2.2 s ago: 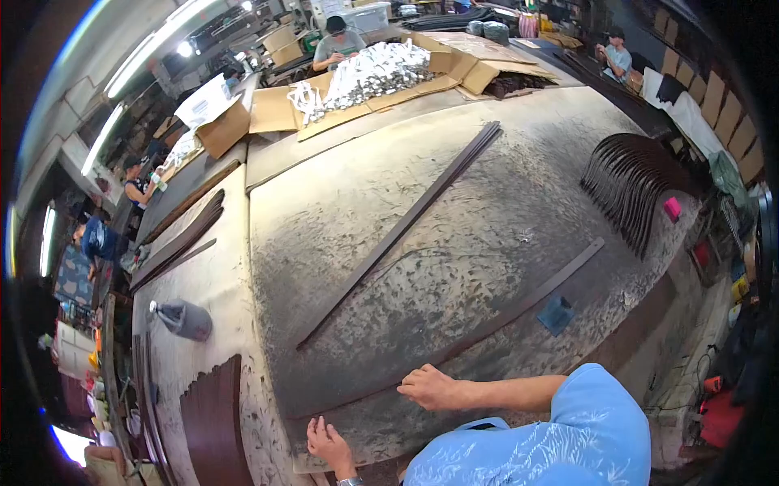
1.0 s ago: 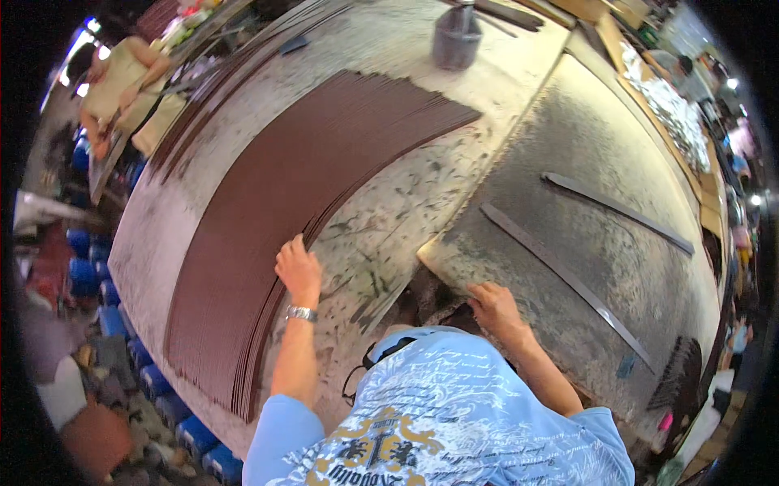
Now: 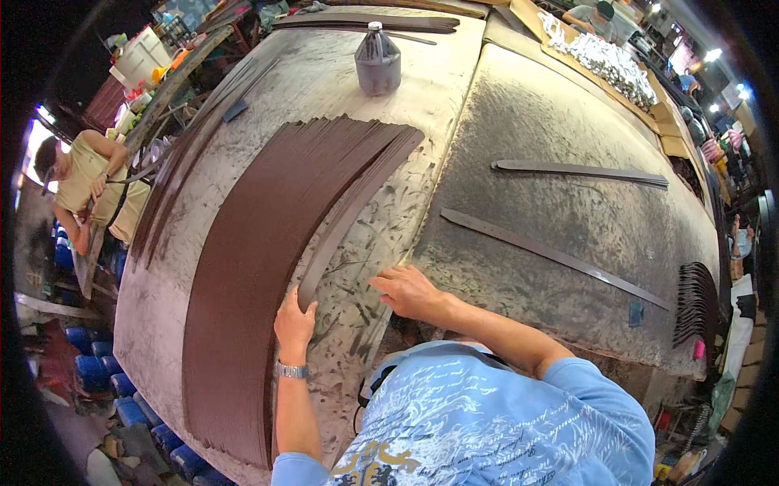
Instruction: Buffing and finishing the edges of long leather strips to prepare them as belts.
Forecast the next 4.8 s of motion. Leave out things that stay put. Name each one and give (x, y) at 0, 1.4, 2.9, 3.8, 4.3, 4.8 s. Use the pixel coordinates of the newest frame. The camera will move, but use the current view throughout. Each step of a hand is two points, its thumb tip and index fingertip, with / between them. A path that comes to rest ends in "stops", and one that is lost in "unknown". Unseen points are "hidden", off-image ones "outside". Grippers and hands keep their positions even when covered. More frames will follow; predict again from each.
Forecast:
bundle of brown leather strips: (316, 267) (343, 259) (307, 331) (315, 314) (333, 301) (356, 269)
left hand: (315, 303)/(294, 287) (305, 384)/(289, 374) (300, 354)/(292, 355) (306, 365)/(285, 360) (299, 384)/(286, 380) (287, 416)/(278, 405)
right hand: (384, 300)/(370, 283) (375, 211)/(366, 202) (368, 230)/(344, 220) (359, 255)/(341, 240) (361, 263)/(347, 251) (419, 185)/(412, 182)

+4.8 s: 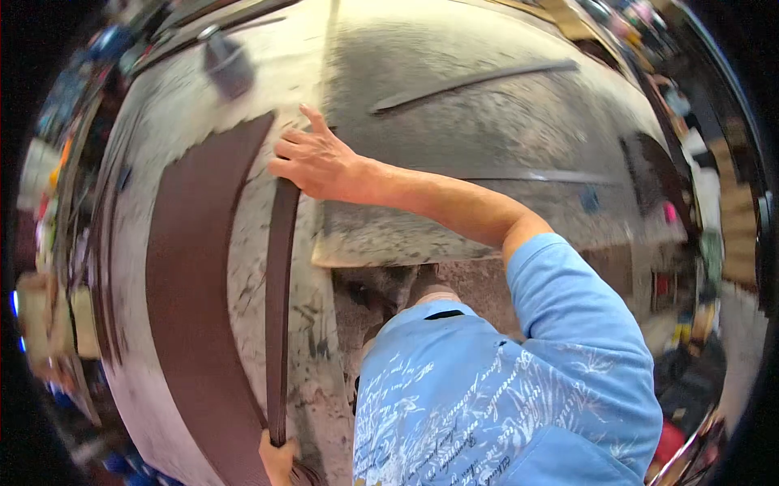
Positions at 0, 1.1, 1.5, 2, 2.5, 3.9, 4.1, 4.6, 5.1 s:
bundle of brown leather strips: (280, 273) (513, 222) (519, 226) (524, 230) (533, 231) (523, 179) (529, 186) (545, 198) (546, 201)
long brown leather strip: (499, 175) (499, 175) (499, 175) (497, 172) (495, 156) stops
dark blue buffing cloth: (589, 198) (589, 198) (589, 198) (589, 198) (588, 200) (618, 230) (618, 235) (619, 233) (620, 240)
left hand: (292, 438)/(280, 432) (396, 248)/(378, 229) (434, 202)/(427, 171) (482, 171)/(481, 157) (517, 248)/(511, 216) (514, 194)/(516, 175) (516, 201)/(516, 177) (552, 215)/(553, 192) (552, 233)/(552, 206)
right hand: (294, 168)/(284, 169) (580, 245)/(584, 219) (573, 239)/(579, 216) (570, 235)/(578, 220) (573, 224)/(580, 207) (619, 233)/(621, 234) (617, 238)/(618, 239) (619, 238)/(621, 238) (618, 245)/(619, 245)

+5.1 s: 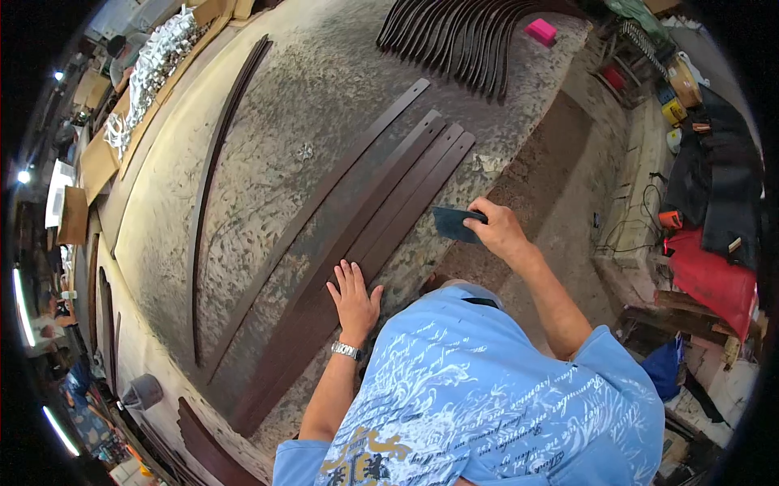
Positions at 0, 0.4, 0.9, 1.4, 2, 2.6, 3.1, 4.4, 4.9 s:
bundle of brown leather strips: (347, 258) (338, 271) (340, 283) (338, 295) (335, 306) (345, 285) (351, 280) (331, 295) (331, 295)
dark blue buffing cloth: (456, 225) (446, 223) (433, 220) (418, 230) (388, 263) (367, 297) (390, 287) (428, 179) (346, 240)
left hand: (379, 288)/(352, 265) (371, 270)/(349, 251) (379, 309)/(344, 298) (326, 331)/(295, 327) (296, 342)/(282, 333) (262, 349)/(252, 340) (267, 342)/(255, 327) (391, 205)/(389, 198) (337, 255)/(331, 249)
right hand: (466, 222)/(471, 212) (455, 220)/(460, 210) (443, 214)/(447, 203) (429, 222)/(433, 212) (400, 255)/(405, 246) (383, 292)/(388, 280) (409, 284)/(415, 272) (438, 173)/(439, 170) (372, 216)/(367, 208)

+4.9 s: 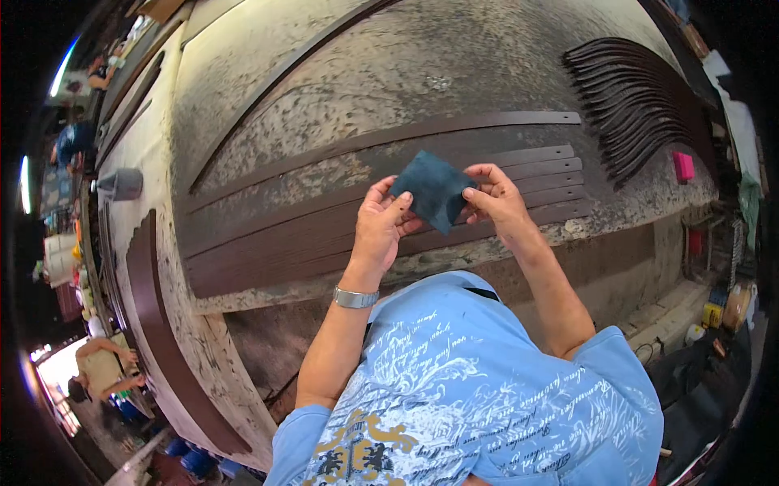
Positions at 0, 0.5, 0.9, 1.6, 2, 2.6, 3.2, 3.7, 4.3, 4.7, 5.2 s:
bundle of brown leather strips: (359, 225) (359, 225) (359, 225) (359, 225) (333, 221) (307, 220) stops
dark blue buffing cloth: (432, 190) (339, 251) (309, 284) (276, 282) (297, 281) (292, 274) (298, 266) (253, 275) stops
long brown leather strip: (347, 260) (347, 260) (347, 260) (347, 260) (289, 271) (263, 279) (312, 265) (355, 262) (363, 251) stops
left hand: (410, 195)/(406, 184) (351, 276)/(339, 249) (309, 287)/(309, 274) (245, 273)/(248, 267) (228, 246)/(205, 239) (216, 287)/(203, 285) (248, 280)/(244, 276) (307, 283)/(278, 276) (312, 284)/(283, 276) stops
right hand: (467, 189)/(465, 176) (341, 252)/(341, 229) (312, 312)/(301, 275) (274, 296)/(279, 280) (288, 280)/(297, 275) (285, 276)/(294, 269) (294, 271)/(294, 259) (264, 280)/(255, 280) (269, 275)/(257, 277) stops

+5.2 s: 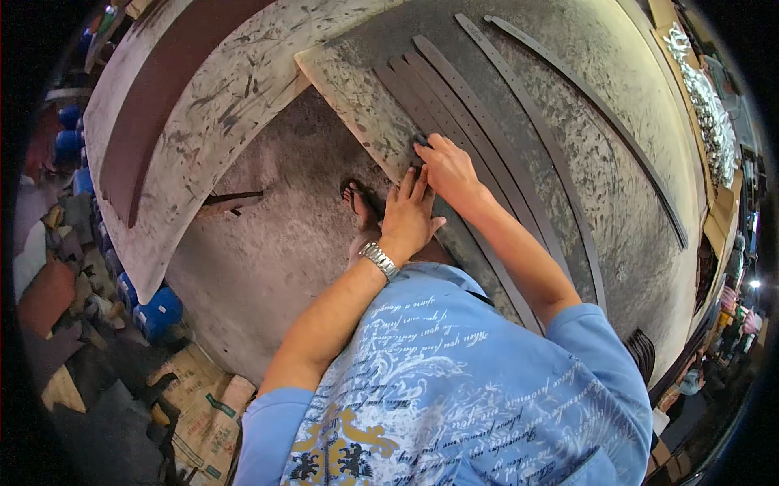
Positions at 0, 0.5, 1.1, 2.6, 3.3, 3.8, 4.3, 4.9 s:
dark blue buffing cloth: (421, 143) (415, 136) (424, 144) (441, 147) (443, 164) (439, 161) (424, 147) (419, 143)
long brown leather strip: (491, 259) (491, 260) (493, 262) (488, 253) (480, 268) (479, 251) (475, 238) (473, 235)
left hand: (442, 219)/(433, 183) (442, 220)/(434, 183) (440, 222)/(433, 186) (434, 203)/(432, 171) (423, 157)/(417, 136) (406, 134)/(402, 127) (433, 197)/(416, 160) (435, 199)/(417, 165)
right hand: (427, 164)/(418, 146) (425, 159)/(417, 142) (425, 164)/(421, 147) (441, 163)/(439, 151) (447, 171)/(450, 161) (438, 164)/(445, 154) (420, 147)/(431, 143) (414, 143)/(425, 142)

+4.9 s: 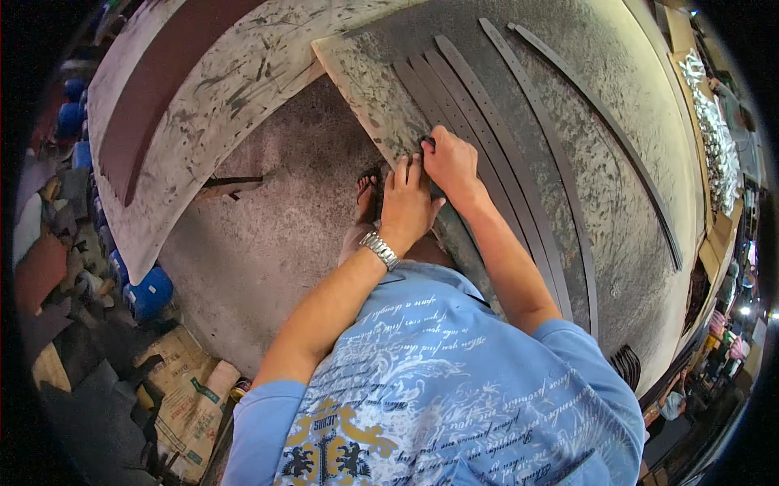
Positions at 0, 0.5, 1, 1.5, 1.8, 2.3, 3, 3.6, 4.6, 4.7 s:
dark blue buffing cloth: (428, 143) (429, 144) (428, 144) (429, 145) (427, 135) (470, 134) (488, 244) (613, 298) (621, 289) (607, 292)
long brown leather strip: (475, 241) (468, 225) (469, 229) (468, 229) (471, 234) (479, 240) (504, 289) (515, 316) (510, 303) (508, 299)
left hand: (440, 201)/(425, 166) (437, 203)/(423, 165) (435, 203)/(423, 166) (434, 204)/(421, 172) (433, 205)/(422, 168) (427, 175)/(419, 149) (403, 124)/(400, 121) (387, 115)/(385, 112) (385, 112)/(385, 109) (396, 118)/(391, 112)
right hand: (423, 143)/(435, 143) (424, 142)/(435, 143) (425, 142)/(434, 143) (425, 142)/(435, 142) (425, 138)/(435, 139) (467, 136)/(480, 134) (482, 249)/(491, 248) (610, 302)/(613, 299) (615, 296)/(620, 292) (603, 295)/(607, 292)

